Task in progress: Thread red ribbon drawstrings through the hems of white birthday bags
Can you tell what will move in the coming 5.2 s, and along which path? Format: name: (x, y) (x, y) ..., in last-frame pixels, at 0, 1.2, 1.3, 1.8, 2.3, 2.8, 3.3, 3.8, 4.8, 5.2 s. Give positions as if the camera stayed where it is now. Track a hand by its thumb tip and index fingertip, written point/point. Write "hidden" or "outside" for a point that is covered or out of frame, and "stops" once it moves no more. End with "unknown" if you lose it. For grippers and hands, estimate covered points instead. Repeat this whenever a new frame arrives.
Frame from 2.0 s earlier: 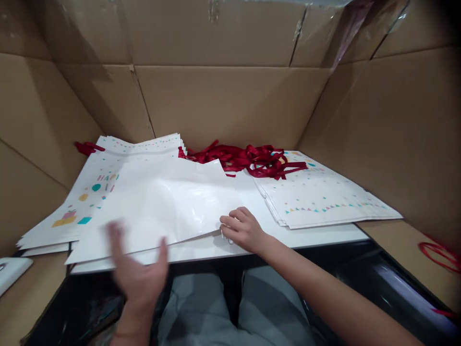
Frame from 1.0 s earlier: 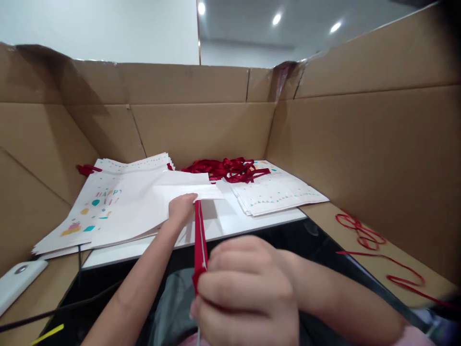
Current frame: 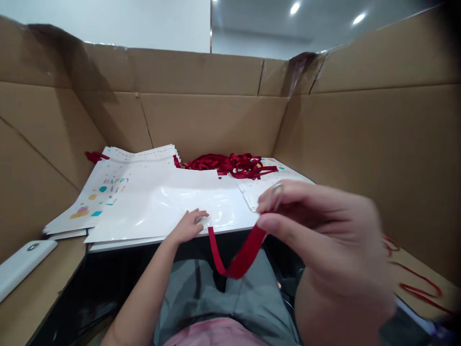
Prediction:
white birthday bag: (169, 205) (163, 211) (161, 212) (160, 213) (167, 212) (169, 211) (169, 209) (171, 209) (175, 215) (173, 211)
red ribbon drawstring: (236, 269) (240, 253) (240, 253) (219, 259) (219, 254) (222, 257) (223, 256) (225, 256) (228, 253) (225, 252)
metal wire threading needle: (274, 200) (254, 220) (253, 221) (234, 266) (241, 280) (243, 283) (244, 283) (243, 283) (246, 278) (241, 272)
left hand: (201, 225)/(210, 218) (210, 222)/(211, 226) (210, 221)/(211, 226) (210, 222)/(211, 229) (214, 225)/(213, 229) (213, 224)/(212, 229) (213, 222)/(213, 227) (213, 222)/(213, 228) (209, 237)/(216, 229) (209, 238)/(217, 231)

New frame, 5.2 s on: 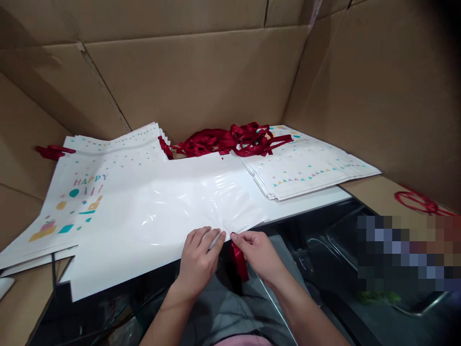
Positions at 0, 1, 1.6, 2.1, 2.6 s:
red ribbon drawstring: (240, 261) (232, 248) (227, 254) (224, 255) (219, 264)
metal wire threading needle: (267, 291) (256, 282) (244, 272) (241, 277) (234, 289)
left hand: (216, 244)/(226, 234) (220, 240)/(222, 227) (218, 239)/(221, 226) (217, 238)/(218, 227) (211, 240)/(214, 229)
right hand: (230, 233)/(235, 250) (237, 256)/(241, 273) (243, 266)/(248, 288) (233, 256)/(232, 269) (230, 294)/(228, 272)

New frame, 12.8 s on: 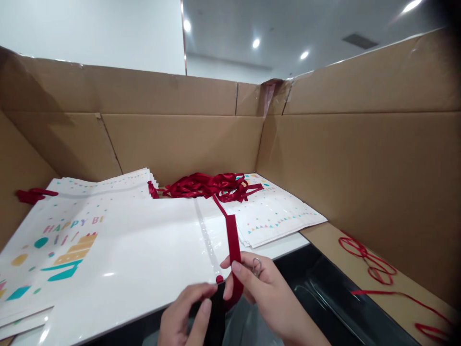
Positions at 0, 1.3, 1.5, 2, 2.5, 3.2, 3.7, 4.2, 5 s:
white birthday bag: (137, 259) (137, 259) (137, 259) (137, 259) (137, 259) (137, 259) (137, 259) (137, 259) (148, 263)
red ribbon drawstring: (234, 255) outside outside outside outside (286, 311) outside outside (256, 302)
metal wire threading needle: (256, 268) (274, 327) (245, 338) (228, 343) outside outside outside outside (273, 299)
left hand: (208, 297)/(210, 287) outside outside outside outside (281, 342)/outside (304, 344)/(288, 313) outside (218, 293)/(214, 284)
right hand: (229, 260)/(219, 271) outside/(252, 299) outside/(232, 314) outside/(218, 326) outside (295, 327)/(266, 310) (281, 321)/(277, 338) (304, 345)/(291, 338) (270, 277)/(270, 291)

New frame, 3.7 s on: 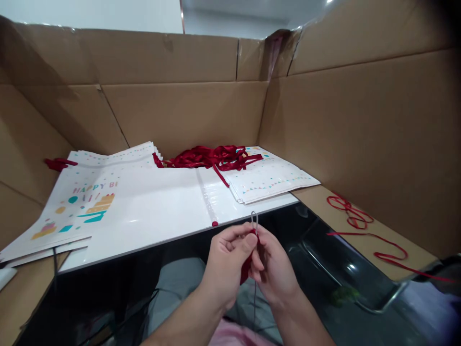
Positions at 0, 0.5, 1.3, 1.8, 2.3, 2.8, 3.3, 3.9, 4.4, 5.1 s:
white birthday bag: (155, 209) (155, 209) (159, 209) (164, 207) (162, 207) (166, 206) (167, 208) (170, 209) (164, 211) (165, 220)
red ribbon drawstring: (246, 264) (259, 251) (240, 234) (244, 233) (249, 232) (229, 260) (225, 252) (224, 244) (218, 240) (224, 256)
metal wire threading needle: (255, 252) (265, 247) (253, 231) (261, 212) (269, 191) (236, 264) (235, 264) (232, 255) (227, 256) (225, 262)
left hand: (258, 233)/(257, 228) (268, 254)/(267, 262) (213, 234)/(211, 230) (216, 230)/(210, 229) (216, 232)/(211, 229) (217, 231)/(212, 226) (218, 234)/(215, 229) (221, 237)/(221, 235) (218, 238)/(216, 237) (221, 249)/(221, 249)
right hand: (249, 230)/(247, 243) (262, 239)/(256, 239) (252, 216)/(253, 228) unknown

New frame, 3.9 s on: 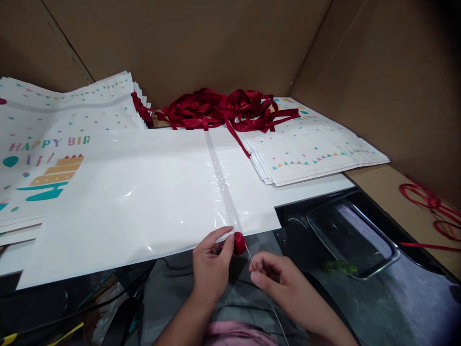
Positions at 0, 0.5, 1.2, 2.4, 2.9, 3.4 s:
white birthday bag: (150, 197) (136, 203) (123, 236) (132, 264) (113, 261) hidden
red ribbon drawstring: (239, 243) (230, 238) (240, 265) (217, 151) (215, 134) hidden
metal wire threading needle: (252, 261) (245, 263) (242, 274) (218, 166) (216, 149) hidden
left hand: (236, 235)/(234, 229) (231, 237)/(227, 230) (238, 260)/(234, 249) unknown
right hand: (243, 266)/(252, 276) (243, 276)/(250, 293) (243, 303)/(244, 294) (217, 159)/(219, 156) (206, 148)/(215, 152) unknown

